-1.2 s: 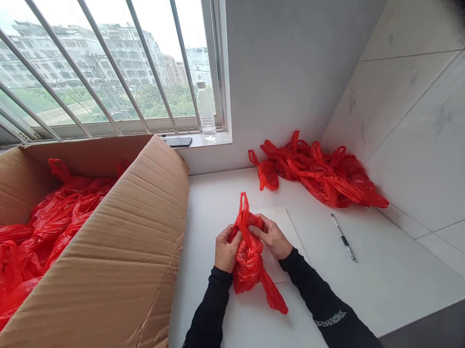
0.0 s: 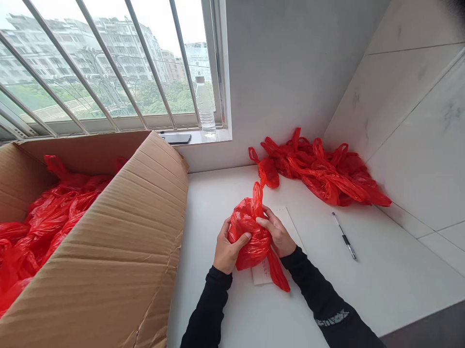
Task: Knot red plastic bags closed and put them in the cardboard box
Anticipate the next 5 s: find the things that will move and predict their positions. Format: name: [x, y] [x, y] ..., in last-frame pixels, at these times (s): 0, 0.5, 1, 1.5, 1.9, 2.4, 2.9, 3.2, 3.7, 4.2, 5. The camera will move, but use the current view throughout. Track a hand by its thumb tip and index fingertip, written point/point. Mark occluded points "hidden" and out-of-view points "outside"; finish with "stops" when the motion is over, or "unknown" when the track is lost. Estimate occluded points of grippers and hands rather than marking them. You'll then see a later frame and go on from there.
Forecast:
red plastic bag: [251, 235] [247, 237] [245, 232] [238, 234] [243, 227] [244, 225] [246, 223] [246, 222] [246, 221] [241, 225] [247, 244]
left hand: [250, 233]/[241, 216] [240, 225]/[243, 228] [243, 231]/[238, 219] [236, 227]/[234, 220] [237, 227]/[234, 216] [244, 231]/[236, 212] [242, 227]/[238, 216] [248, 234]/[238, 213] [247, 234]/[236, 212] [235, 225]/[231, 211] [237, 229]/[228, 219]
right hand: [259, 218]/[255, 206] [257, 219]/[256, 206] [260, 216]/[256, 203] [248, 232]/[246, 210] [254, 223]/[254, 204] [256, 221]/[257, 202] [255, 220]/[257, 203] [258, 216]/[259, 202] [255, 221]/[257, 203] [257, 224]/[252, 210] [261, 216]/[250, 215]

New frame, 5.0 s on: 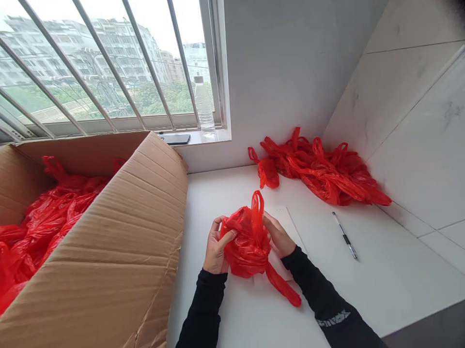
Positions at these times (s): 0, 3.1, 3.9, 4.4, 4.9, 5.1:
red plastic bag: [267, 172] [267, 172] [265, 171] [251, 206] [224, 227] [232, 236]
left hand: [237, 230]/[228, 220] [97, 130]/[99, 122] [265, 169]/[265, 174] [236, 220]/[237, 224] [218, 224]/[223, 220] [221, 228]/[227, 225]
right hand: [261, 216]/[250, 215] [243, 218]/[239, 229] [284, 197]/[271, 198] [271, 207]/[266, 204] [256, 216]/[246, 224] [254, 216]/[249, 213]

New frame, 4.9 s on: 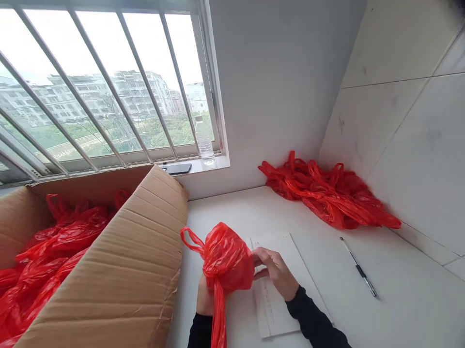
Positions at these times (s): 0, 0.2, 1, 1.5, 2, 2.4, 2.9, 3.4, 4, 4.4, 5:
red plastic bag: [227, 260] [236, 270] [247, 265] [246, 267] [248, 263] [249, 262] [250, 264] [241, 261] [237, 253] [242, 253] [243, 251]
left hand: [220, 258]/[225, 254] [224, 263]/[229, 259] [244, 267]/[244, 253] [240, 264]/[238, 249] [242, 264]/[240, 255] [241, 263]/[235, 257] [246, 266]/[240, 256] [231, 260]/[228, 256] [232, 261]/[227, 248] [231, 266]/[228, 245] [240, 264]/[233, 244]
right hand: [259, 249]/[249, 258] [257, 249]/[252, 244] [251, 261]/[252, 245] [259, 250]/[253, 245] [261, 249]/[258, 246] [262, 247]/[258, 244] [262, 247]/[256, 242] [253, 266]/[245, 254] [252, 267]/[244, 255] [255, 258]/[257, 258] [256, 256]/[253, 254]

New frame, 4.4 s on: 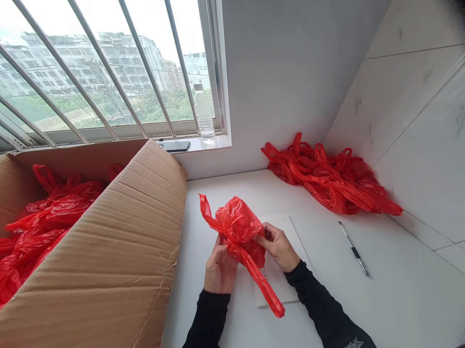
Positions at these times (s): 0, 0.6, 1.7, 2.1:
red plastic bag: [240, 232] [241, 230] [230, 225] [232, 226]
left hand: [228, 244]/[226, 225] [238, 242]/[231, 223] [226, 240]/[215, 221] [229, 243]/[219, 223]
right hand: [253, 237]/[254, 237] [254, 235]/[251, 233] [249, 243]/[248, 222] [252, 238]/[249, 227]

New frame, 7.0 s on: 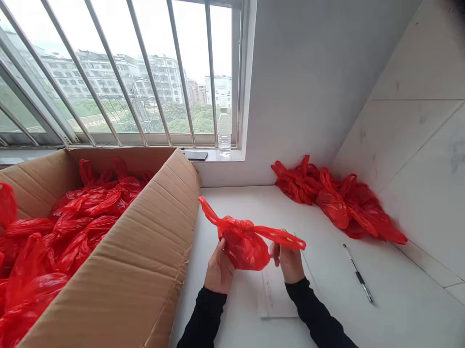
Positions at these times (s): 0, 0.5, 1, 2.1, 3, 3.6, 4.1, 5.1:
red plastic bag: [246, 246] [256, 267] [249, 278] [257, 279] [256, 281] [249, 269] [253, 271] [250, 262]
left hand: [227, 236]/[233, 230] [251, 248]/[247, 242] [248, 246]/[253, 243] [255, 253]/[257, 248] [257, 254]/[262, 251] [250, 250]/[248, 241] [255, 253]/[254, 250] [251, 252]/[246, 243]
right hand: [278, 233]/[273, 246] [264, 245]/[256, 243] [260, 248]/[253, 243] [264, 245]/[260, 244] [264, 248]/[266, 243] [262, 248]/[256, 244] [262, 247]/[258, 243] [258, 255]/[254, 249]

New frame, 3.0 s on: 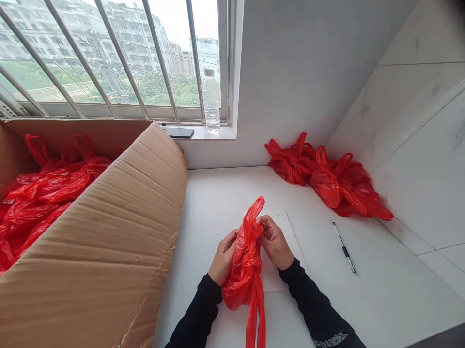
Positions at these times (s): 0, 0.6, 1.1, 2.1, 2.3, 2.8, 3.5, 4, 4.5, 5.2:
red plastic bag: [244, 266] [237, 254] [241, 255] [238, 247] [245, 241] [242, 241] [238, 230] [248, 227] stops
left hand: [246, 239]/[251, 235] [238, 235]/[236, 225] [243, 238]/[243, 234] [239, 237]/[234, 228] [232, 229]/[235, 227] [228, 229]/[233, 222] [236, 234]/[231, 219] [245, 241]/[234, 216] [244, 238]/[244, 223] [244, 239]/[244, 227]
right hand: [253, 232]/[255, 227] [250, 232]/[245, 228] [251, 231]/[246, 227] [247, 239]/[242, 233] [253, 229]/[250, 226] [255, 227]/[247, 220] [262, 224]/[248, 215] [261, 222]/[256, 216] [264, 220]/[258, 213] [262, 229]/[259, 224]

